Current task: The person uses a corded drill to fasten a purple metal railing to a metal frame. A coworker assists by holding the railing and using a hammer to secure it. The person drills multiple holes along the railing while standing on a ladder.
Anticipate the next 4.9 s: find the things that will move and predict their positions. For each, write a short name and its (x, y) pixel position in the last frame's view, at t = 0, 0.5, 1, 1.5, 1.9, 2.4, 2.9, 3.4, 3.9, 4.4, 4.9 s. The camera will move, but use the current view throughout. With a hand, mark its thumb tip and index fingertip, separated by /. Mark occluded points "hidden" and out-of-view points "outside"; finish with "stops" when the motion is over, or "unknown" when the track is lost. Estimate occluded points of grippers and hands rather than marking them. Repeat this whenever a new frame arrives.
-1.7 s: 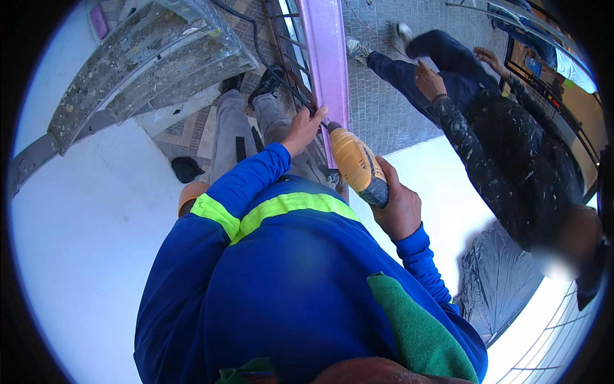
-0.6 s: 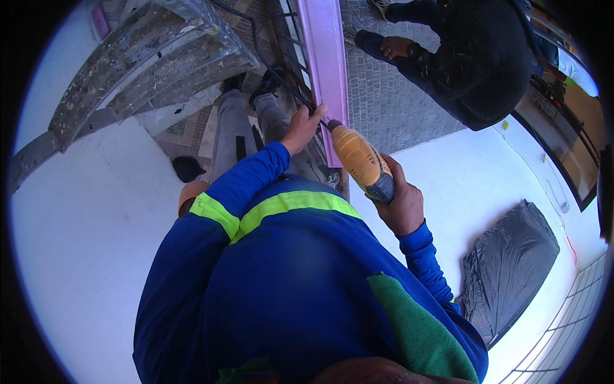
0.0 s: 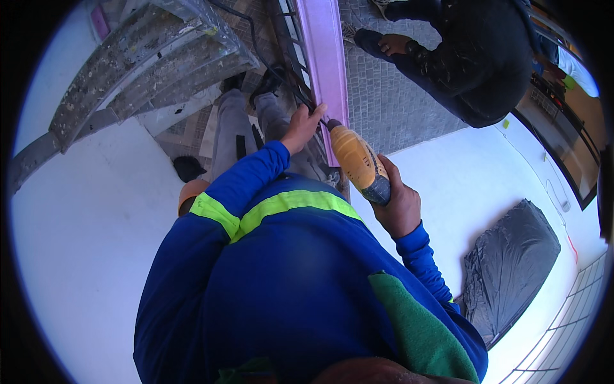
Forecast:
yellow corded drill: (359, 162) (359, 162) (358, 162) (359, 162) (359, 162) (362, 158) (360, 199) (336, 212) (330, 205) (314, 208) (311, 213)
left hand: (322, 107)/(316, 106) (322, 107)/(316, 105) (322, 108)/(316, 105) (321, 108)/(316, 105) (323, 107)/(317, 104) (322, 110)/(317, 108) (322, 99)/(317, 98) (313, 81)/(315, 88) (295, 75)/(276, 70) (233, 46)/(232, 35) (278, 36)/(283, 19)
right hand: (369, 193)/(381, 157) (370, 192)/(381, 158) (371, 191)/(380, 156) (372, 191)/(380, 156) (375, 191)/(381, 154) (367, 193)/(383, 154) (354, 232)/(378, 205) (320, 233)/(349, 219) (315, 225)/(342, 213) (297, 225)/(320, 218) (296, 229)/(316, 222)

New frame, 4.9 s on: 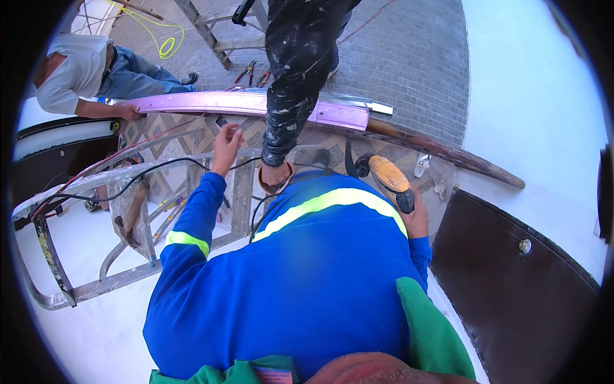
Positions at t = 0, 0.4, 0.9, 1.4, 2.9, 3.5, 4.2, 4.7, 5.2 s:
yellow corded drill: (391, 180) (394, 184) (392, 188) (389, 187) (381, 189) stops
left hand: (243, 132)/(239, 125) (290, 116)/(296, 92) (304, 128)/(309, 101) (305, 126)/(310, 100) (303, 114)/(308, 118) stops
right hand: (393, 204)/(408, 183) (396, 208)/(412, 187) (393, 212)/(409, 192) (390, 209)/(407, 189) (383, 211)/(397, 188) stops

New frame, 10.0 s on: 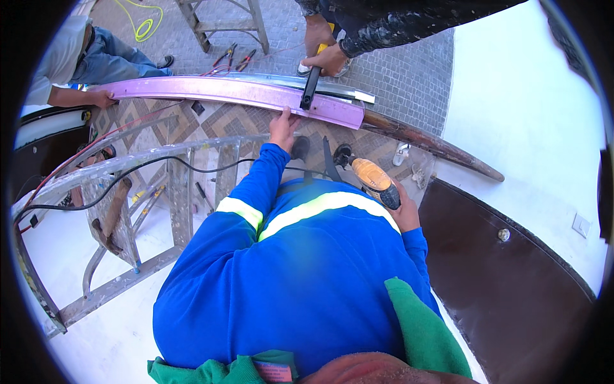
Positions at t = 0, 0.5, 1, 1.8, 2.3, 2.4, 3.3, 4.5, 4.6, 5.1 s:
yellow corded drill: (375, 180) (382, 177) (393, 162) (357, 105) (354, 95) (352, 96) (339, 102) (339, 111) stops
left hand: (287, 107)/(292, 109) (288, 101)/(290, 106) (277, 109)/(281, 76) (292, 114)/(289, 83) (293, 115)/(292, 86) stops
right hand: (380, 202)/(392, 178) (388, 202)/(398, 174) (403, 190)/(412, 157) (364, 130)/(375, 102) (364, 117)/(371, 88) (363, 116)/(370, 87) (355, 121)/(350, 86) (355, 133)/(351, 97) stops

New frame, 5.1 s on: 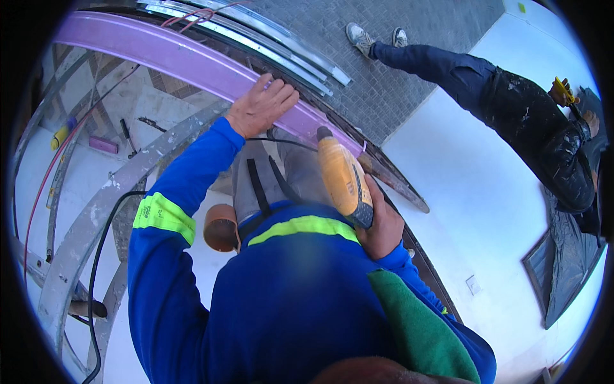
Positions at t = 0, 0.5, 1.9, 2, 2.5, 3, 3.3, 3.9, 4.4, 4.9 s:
yellow corded drill: (345, 179) (349, 175) (343, 168) (340, 171) (343, 180) (362, 214) (358, 228) (349, 217) (353, 213) (351, 210)
left hand: (279, 104)/(294, 93) (280, 103)/(294, 93) (279, 105)/(293, 93) (280, 106)/(296, 94) (279, 101)/(293, 93) (274, 117)/(293, 82) (261, 109)/(282, 75) (251, 202)/(254, 191) (241, 195)/(238, 190) (233, 197)/(235, 193)
right hand: (355, 212)/(369, 176) (356, 208)/(372, 173) (357, 207)/(365, 172) (353, 203)/(361, 165) (357, 211)/(363, 177) (356, 242)/(379, 218) (347, 246)/(369, 232) (339, 232)/(356, 224) (346, 230)/(365, 218) (345, 227)/(362, 215)

